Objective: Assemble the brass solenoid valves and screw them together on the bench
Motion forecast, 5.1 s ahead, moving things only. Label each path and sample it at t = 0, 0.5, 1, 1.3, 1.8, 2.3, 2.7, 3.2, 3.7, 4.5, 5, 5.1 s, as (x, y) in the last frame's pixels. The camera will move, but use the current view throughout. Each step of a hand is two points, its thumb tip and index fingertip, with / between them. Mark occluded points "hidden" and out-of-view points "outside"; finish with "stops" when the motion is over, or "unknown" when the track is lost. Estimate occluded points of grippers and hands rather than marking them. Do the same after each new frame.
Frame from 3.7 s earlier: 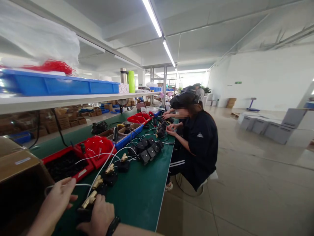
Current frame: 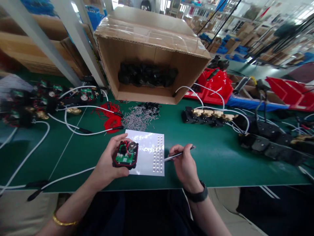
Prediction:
black valve with circuit board, brass fitting and white cable: (126, 154) (148, 164) (148, 162) (143, 151) (143, 145) (143, 144) (143, 144) (141, 141) (141, 139) (149, 145) stops
black plastic valve cover: hidden hidden hidden hidden hidden hidden hidden hidden hidden (167, 137) (156, 143) (157, 141)
black metal tweezers: (180, 153) (175, 151) (175, 151) (175, 152) (167, 146) (166, 145) (166, 145) (190, 131) (154, 88) (171, 129) hidden hidden
left hand: (131, 168)/(128, 138) (152, 178)/(156, 146) (152, 176)/(156, 146) (149, 166)/(145, 142) (148, 155)/(141, 136) (148, 155)/(142, 136) (149, 154)/(142, 135) (143, 149)/(142, 140) (143, 146)/(136, 131) (153, 155)/(148, 135) stops
right hand: (187, 143)/(171, 154) (165, 146)/(165, 148) (164, 147)/(165, 151) (165, 148)/(167, 150) (158, 145)/(161, 145) (158, 144)/(159, 145) (157, 144)/(159, 144) (173, 120)/(167, 120) (157, 93)/(157, 89) (171, 131)/(164, 130) (156, 141)/(152, 133) (158, 139)/(153, 134)

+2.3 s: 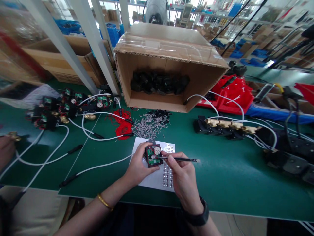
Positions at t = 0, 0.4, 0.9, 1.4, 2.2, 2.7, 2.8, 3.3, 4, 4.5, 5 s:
black valve with circuit board, brass fitting and white cable: (154, 155) (153, 155) (151, 151) (152, 148) (160, 156) (157, 155) (158, 156) (159, 155) (153, 156) (157, 157) (157, 158)
black plastic valve cover: hidden hidden hidden hidden (179, 149) (168, 155) (168, 153) (167, 155) (155, 156) (158, 157) (158, 158)
black metal tweezers: (179, 159) (178, 159) (207, 147) (165, 96) (183, 140) hidden hidden hidden (169, 155) (168, 159) (169, 161)
left hand: (159, 167)/(153, 145) (160, 166)/(153, 144) (153, 160)/(152, 150) (153, 156)/(147, 140) (164, 168)/(159, 146) (165, 166)/(158, 144) (165, 168)/(159, 145) (168, 168)/(160, 144) (150, 143)/(154, 144) (154, 146)/(157, 147) (154, 149)/(154, 149)
right hand: (170, 156)/(171, 157) (169, 156)/(171, 157) (187, 132)/(180, 131) (168, 101)/(168, 97) (183, 143)/(175, 140) (168, 153)/(163, 144) (170, 152)/(164, 144) (167, 154)/(163, 144) (154, 161)/(155, 154) (152, 165)/(158, 153) (151, 169)/(159, 154)

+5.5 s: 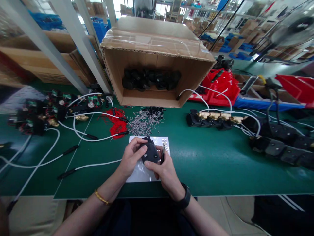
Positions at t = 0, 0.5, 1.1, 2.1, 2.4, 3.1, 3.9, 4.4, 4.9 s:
black plastic valve cover: (150, 151) (154, 151) (179, 150) (185, 147) (185, 147) (185, 147) (184, 145) (159, 154) (151, 151)
black metal tweezers: (163, 153) (163, 148) (183, 146) (179, 163) (178, 160) (177, 152) hidden hidden (163, 155)
left hand: (146, 146)/(146, 143) (159, 162)/(151, 140) (158, 158)/(151, 140) (159, 158)/(150, 141) (159, 158)/(149, 140) (159, 159)/(148, 141) (159, 158)/(150, 139) (159, 162)/(155, 141) (150, 157)/(150, 139)
right hand: (146, 163)/(153, 148) (153, 164)/(158, 136) (178, 155)/(182, 142) (164, 159)/(164, 158) (163, 157)/(163, 157) (164, 152)/(165, 153) (181, 147)/(180, 141) (160, 158)/(157, 142) (150, 160)/(152, 152)

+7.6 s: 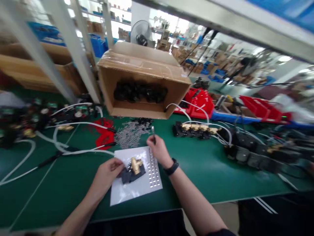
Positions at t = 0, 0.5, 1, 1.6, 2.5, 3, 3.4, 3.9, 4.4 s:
black valve with circuit board, brass fitting and white cable: (133, 170) (135, 173) (137, 175) (130, 178) (125, 188) (125, 188) (125, 188) (116, 188) (117, 189)
black plastic valve cover: (134, 176) (135, 178) (136, 180) (130, 183) (126, 194) (126, 194) (126, 194) (117, 196) (116, 198)
black metal tweezers: (154, 135) (155, 143) (157, 152) (145, 172) (158, 173) (152, 188) (141, 189) (134, 180) hidden

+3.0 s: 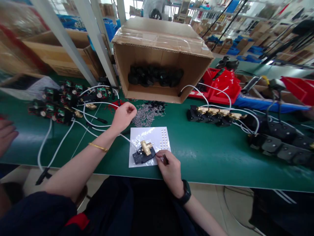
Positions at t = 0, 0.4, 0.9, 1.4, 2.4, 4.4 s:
black valve with circuit board, brass fitting and white cable: (144, 153) (144, 153) (134, 151) (135, 152) (157, 140) (187, 109)
open black valve with circuit board and white cable: (61, 115) (61, 115) (61, 115) (61, 115) hidden (9, 119)
black plastic valve cover: (145, 157) (145, 157) (135, 156) (135, 158) (160, 144) hidden
black metal tweezers: (164, 159) (155, 159) (149, 151) hidden hidden (158, 163)
left hand: (135, 113)/(136, 113) (118, 167)/(116, 164) (129, 167)/(132, 165) (126, 166)/(129, 166) unknown
right hand: (160, 157)/(157, 157) (154, 157)/(150, 157) (144, 161)/(144, 142) (141, 162)/(141, 146) (154, 151)/(160, 137) (162, 161)/(153, 153)

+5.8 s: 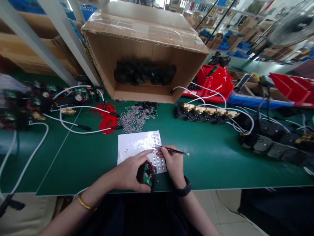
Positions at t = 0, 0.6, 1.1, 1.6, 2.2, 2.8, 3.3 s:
open black valve with circuit board and white cable: (147, 174) (148, 170) (134, 150) (135, 151) (135, 150) (135, 149) hidden
black metal tweezers: (173, 150) (172, 149) (168, 149) (159, 151) (158, 151) (159, 150) (155, 73)
left hand: (150, 191)/(154, 159) (150, 185)/(153, 149) (139, 162)/(132, 141) (140, 162)/(134, 141) stops
right hand: (162, 146)/(161, 148) (161, 147)/(161, 149) (163, 148)/(163, 148) (150, 150)/(153, 151) (148, 150)/(152, 151) (149, 149)/(152, 149) (156, 81)/(157, 81)

